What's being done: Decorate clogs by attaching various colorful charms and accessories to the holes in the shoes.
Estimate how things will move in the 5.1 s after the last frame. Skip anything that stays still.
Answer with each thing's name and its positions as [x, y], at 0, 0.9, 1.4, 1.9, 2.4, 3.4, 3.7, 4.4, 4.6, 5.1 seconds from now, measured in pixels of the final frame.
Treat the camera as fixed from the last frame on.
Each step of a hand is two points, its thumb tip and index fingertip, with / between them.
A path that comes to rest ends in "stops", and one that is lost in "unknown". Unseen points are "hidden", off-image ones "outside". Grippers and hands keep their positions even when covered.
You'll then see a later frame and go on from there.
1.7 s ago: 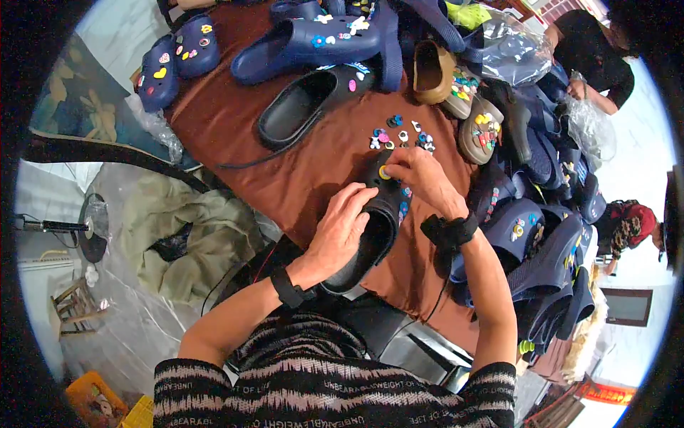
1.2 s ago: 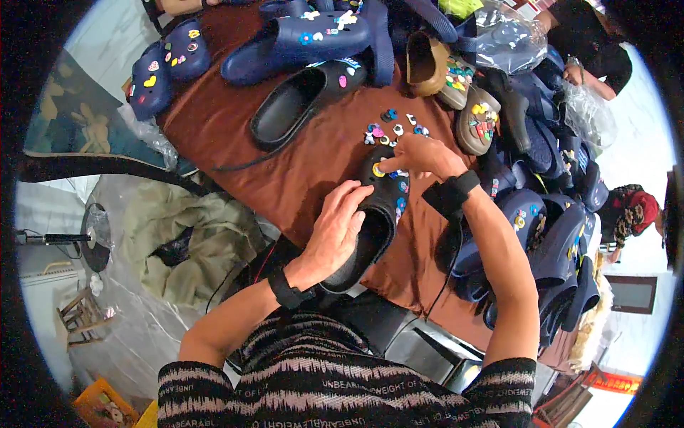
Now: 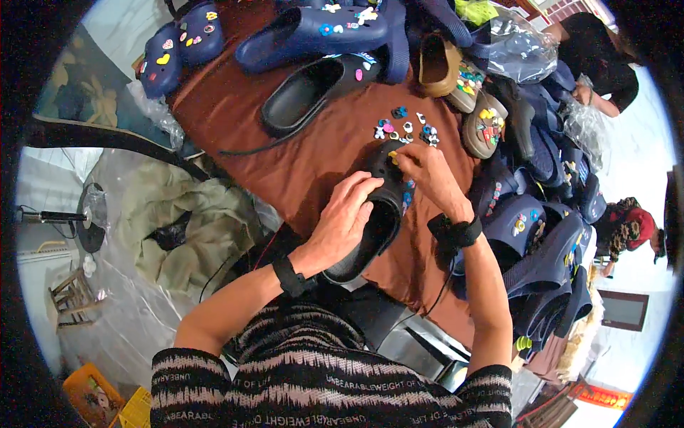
black clog with astronaut and assorted charms: [371, 214] [373, 214] [374, 214] [386, 224] [391, 233] stops
round yellow charm: [393, 157] hidden hidden [405, 179] [418, 192] stops
left hand: [369, 206]/[378, 181] [366, 206]/[375, 182] [362, 205]/[373, 182] [369, 217]/[385, 195] [374, 226]/[398, 204] [374, 223]/[393, 199] [373, 223]/[395, 201] [371, 223]/[390, 199] stops
right hand: [401, 159]/[401, 159] [398, 174]/[397, 169] [391, 177]/[387, 172] [400, 182]/[403, 175] [416, 198]/[412, 188] [410, 188]/[411, 183] [410, 188]/[411, 184] [425, 143]/[437, 135] [424, 144]/[435, 136] [430, 145]/[424, 146]

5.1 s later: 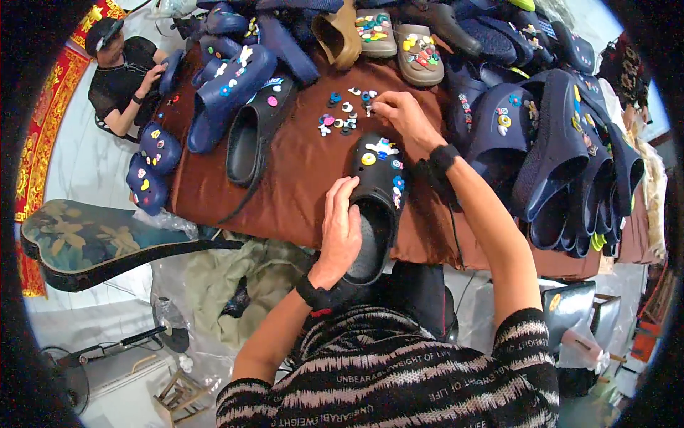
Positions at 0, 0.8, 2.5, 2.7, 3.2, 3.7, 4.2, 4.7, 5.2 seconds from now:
white star charm: [370, 108] [358, 171] stops
small bluish-white charm: hidden hidden [371, 97] [374, 97] [350, 149] [352, 159] [353, 169] [355, 180] [356, 179]
right hand: [375, 108]/[373, 111] [367, 171]/[364, 166] [378, 96]/[374, 92] [376, 96]/[371, 91] [355, 150]/[358, 147] [360, 178]/[358, 176] [378, 181]/[365, 183] [369, 176]/[358, 176] [370, 178]/[357, 177]

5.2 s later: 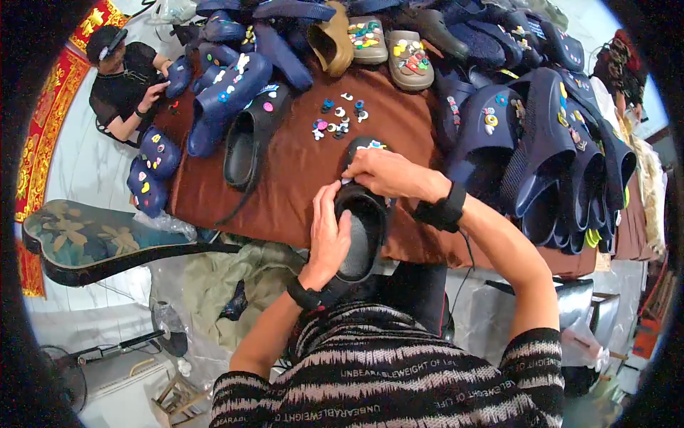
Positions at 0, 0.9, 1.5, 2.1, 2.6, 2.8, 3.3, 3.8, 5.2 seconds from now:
black clog with astronaut and assorted charms: [362, 208] [359, 206] [352, 204] [602, 119] stops
plain black clog: [440, 34] [440, 34] [440, 34] [440, 34] [440, 34] [440, 34] [440, 34] [440, 34] [358, 17]
black clog with pink charm and blue lettering: [251, 134] [251, 134] [251, 134] [251, 134] [251, 134] [251, 134] [251, 134] [251, 134] [204, 131]
navy clog with white and blue charms: [226, 102] [226, 102] [226, 102] [226, 102] [226, 102] [226, 102] [226, 102] [221, 97] [176, 147]
left hand: [345, 213]/[337, 181] [335, 197]/[343, 178] [333, 195]/[340, 176] [360, 202]/[362, 189] [375, 226]/[378, 218] [376, 225]/[378, 217] [317, 184]/[318, 173] [230, 131]/[211, 118] [217, 134]/[223, 123]
right hand: [359, 179]/[347, 178] [365, 230]/[392, 183] [371, 225]/[387, 183] [626, 135]/[635, 115] [617, 138]/[617, 132] [625, 127]/[623, 121] [419, 187]/[415, 177] [385, 187]/[384, 183] [412, 61]/[416, 33]

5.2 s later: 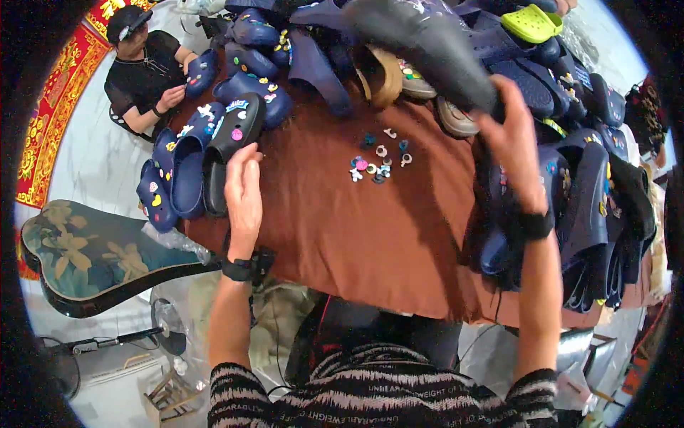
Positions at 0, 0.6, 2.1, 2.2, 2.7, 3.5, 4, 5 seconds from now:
plain black clog: [427, 48] [373, 238] [380, 237] [385, 236] [378, 235] [381, 238] [354, 315] [365, 255]
left hand: [249, 161]/[256, 147] [323, 277]/[326, 238] [345, 276]/[331, 256] [344, 274]/[334, 257] [345, 283]/[333, 268] [336, 295]/[339, 285] [346, 363]/[341, 328] [346, 326]/[341, 312]
right hand: [480, 115]/[490, 84] [434, 233]/[440, 199] [412, 257]/[417, 238] [400, 277]/[399, 265] [358, 291]/[359, 285] [370, 297]/[364, 293] [382, 364]/[378, 323] [374, 326]/[375, 314]

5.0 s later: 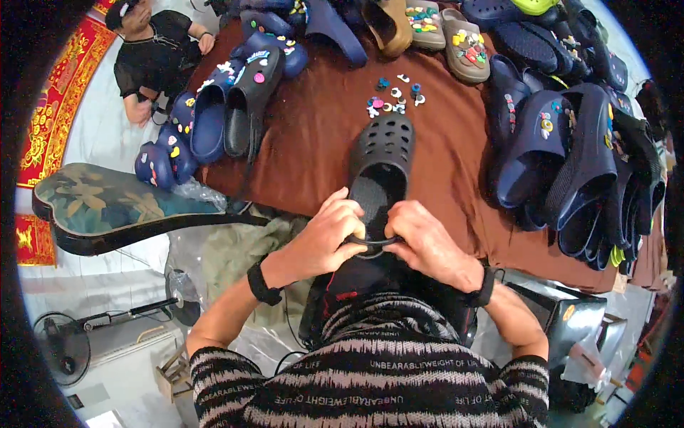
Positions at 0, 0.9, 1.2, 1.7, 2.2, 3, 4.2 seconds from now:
plain black clog: [381, 180] [383, 190] [375, 183] [350, 181] [322, 159] [334, 152] [334, 149]
left hand: [363, 252]/[358, 234] [361, 258]/[364, 238] [364, 259]/[361, 251] [336, 253]/[330, 236] [303, 202]/[296, 177] [324, 194]/[318, 173] [301, 157]/[305, 152]
right hand: [392, 252]/[393, 235] [399, 235]/[398, 255] [390, 242]/[393, 245] [375, 249]/[377, 249] [430, 115]/[435, 107] [375, 106]/[372, 86] [412, 132]/[417, 101]

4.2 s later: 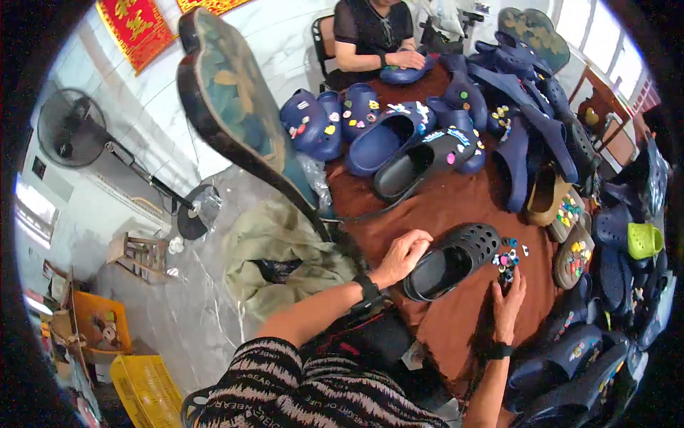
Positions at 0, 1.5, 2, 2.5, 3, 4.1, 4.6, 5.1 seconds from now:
plain black clog: [451, 261] [451, 261] [451, 261] [451, 261] [455, 254] [451, 257] [460, 211] [489, 230]
left hand: [425, 242]/[429, 239] [438, 244]/[440, 243] [419, 241]/[424, 245] [420, 231]/[424, 231] [425, 250]/[432, 231] [421, 247]/[426, 232] [420, 203]/[428, 184] [488, 217]/[504, 200]
right hand: [497, 285]/[519, 268] [510, 283]/[516, 274] [497, 297]/[513, 285] [500, 293]/[515, 283] [547, 284]/[559, 281] [515, 295]/[510, 293] [520, 294]/[517, 289] [555, 289]/[548, 289]

